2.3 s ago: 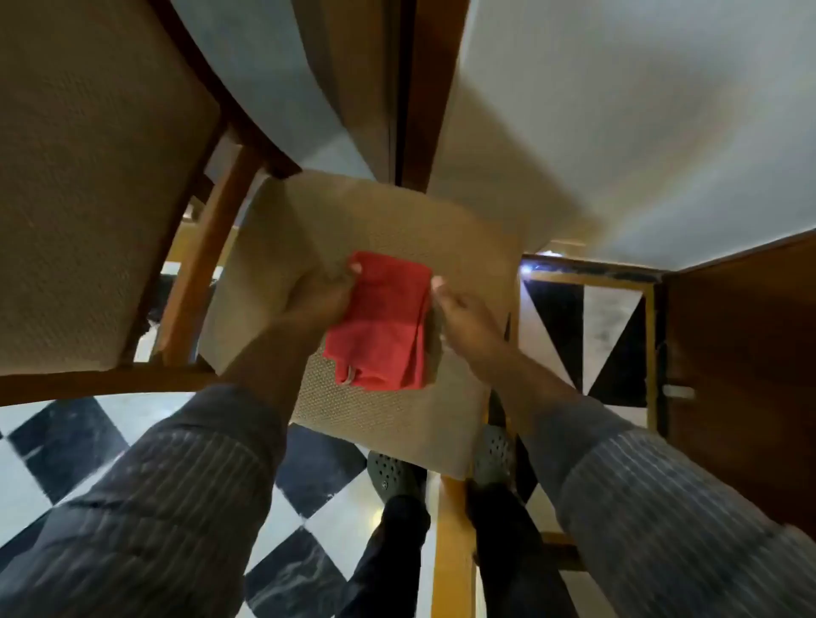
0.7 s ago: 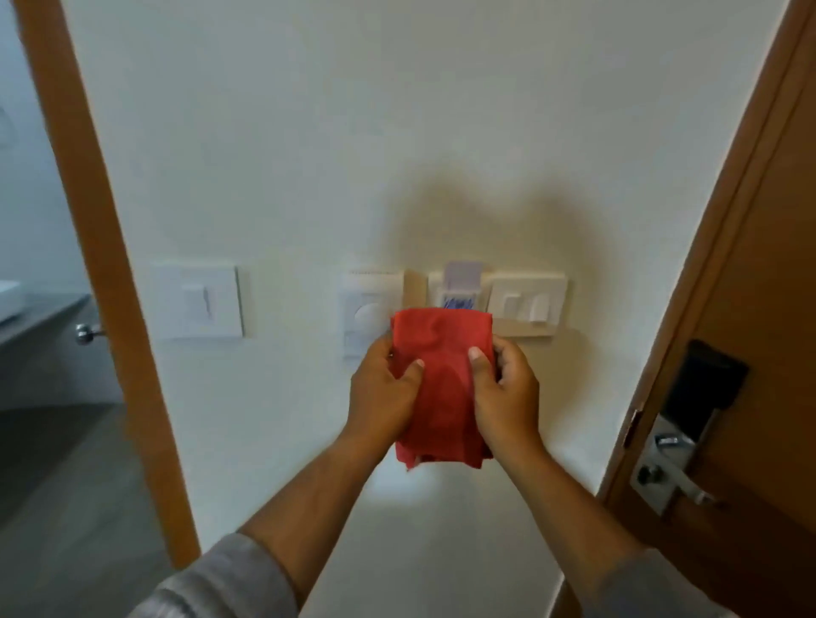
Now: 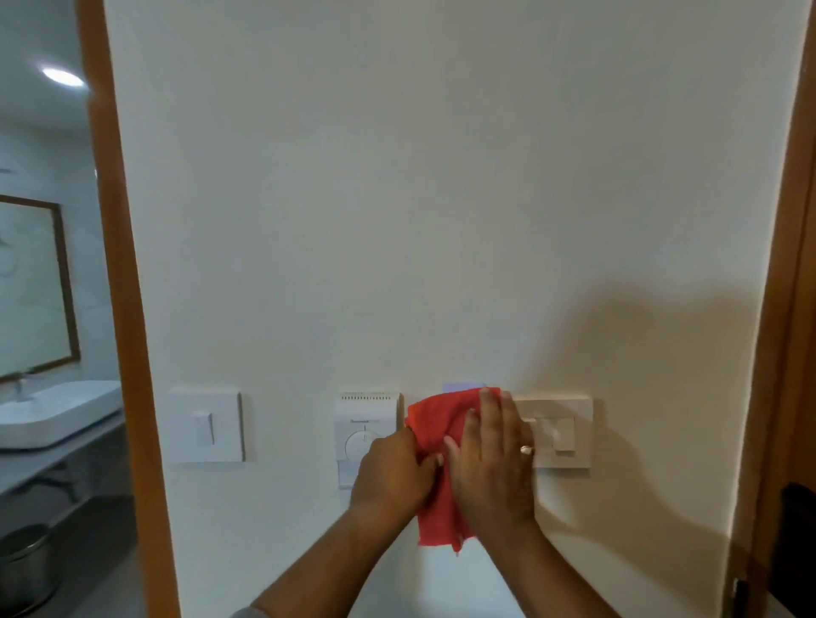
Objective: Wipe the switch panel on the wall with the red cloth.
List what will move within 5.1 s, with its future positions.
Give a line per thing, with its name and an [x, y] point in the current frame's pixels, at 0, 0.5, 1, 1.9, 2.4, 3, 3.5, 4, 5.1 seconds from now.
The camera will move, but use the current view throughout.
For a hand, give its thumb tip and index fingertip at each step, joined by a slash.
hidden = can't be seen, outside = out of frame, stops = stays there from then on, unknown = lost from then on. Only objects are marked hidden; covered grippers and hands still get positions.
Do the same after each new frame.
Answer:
red cloth: [449, 464] [463, 451] [463, 458] [465, 463] [466, 453] [476, 462] [461, 461] [466, 470] [486, 476]
left hand: [441, 449]/[430, 457] [412, 327]/[402, 263] [413, 325]/[403, 256] [414, 325]/[404, 256] [415, 327]/[401, 256] [427, 320]/[383, 250] stops
right hand: [452, 436]/[477, 415] [435, 469]/[423, 415] [429, 463]/[410, 430] [437, 464]/[426, 427] [437, 450]/[429, 410] [452, 465]/[440, 430] [436, 454]/[433, 413] [445, 473]/[420, 442] [469, 472]/[449, 441]

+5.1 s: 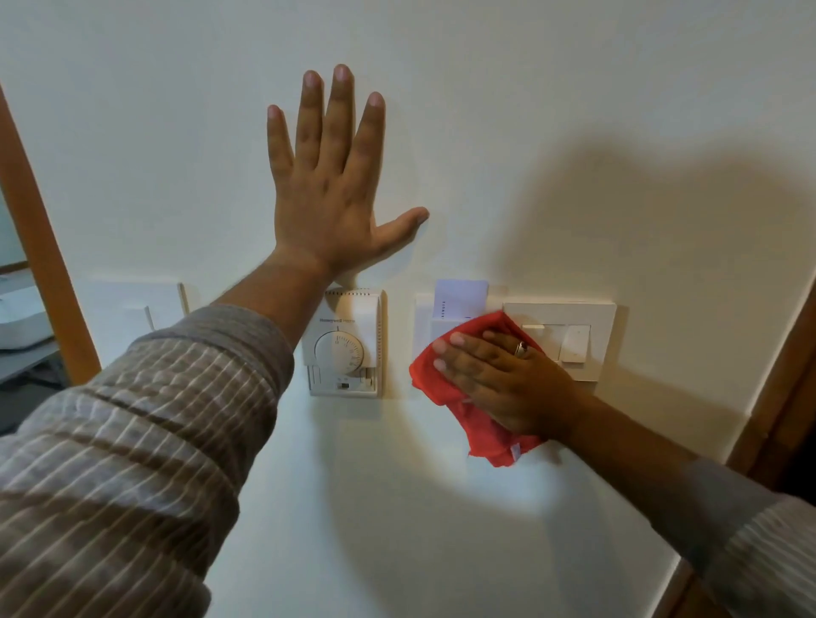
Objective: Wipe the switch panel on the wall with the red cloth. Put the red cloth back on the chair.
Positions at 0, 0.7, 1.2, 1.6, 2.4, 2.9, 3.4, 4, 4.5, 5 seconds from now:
red cloth: [479, 386] [459, 364] [460, 371] [469, 374] [470, 401] [467, 373] [464, 372] [443, 395] [359, 413] [53, 616]
left hand: [420, 195]/[362, 90] [423, 196]/[366, 92] [423, 198]/[368, 93] [422, 199]/[365, 94] [420, 200]/[364, 93] [418, 202]/[363, 95] [422, 203]/[367, 95] [421, 218]/[369, 119] [355, 355]/[367, 326] [48, 516]/[76, 519]
right hand: [460, 382]/[440, 347] [432, 356]/[422, 317] [427, 359]/[423, 317] [443, 374]/[427, 333] [448, 401]/[438, 360] [438, 375]/[433, 329] [437, 372]/[427, 331] [444, 327]/[431, 303] [362, 322]/[354, 271] [108, 554]/[136, 544]

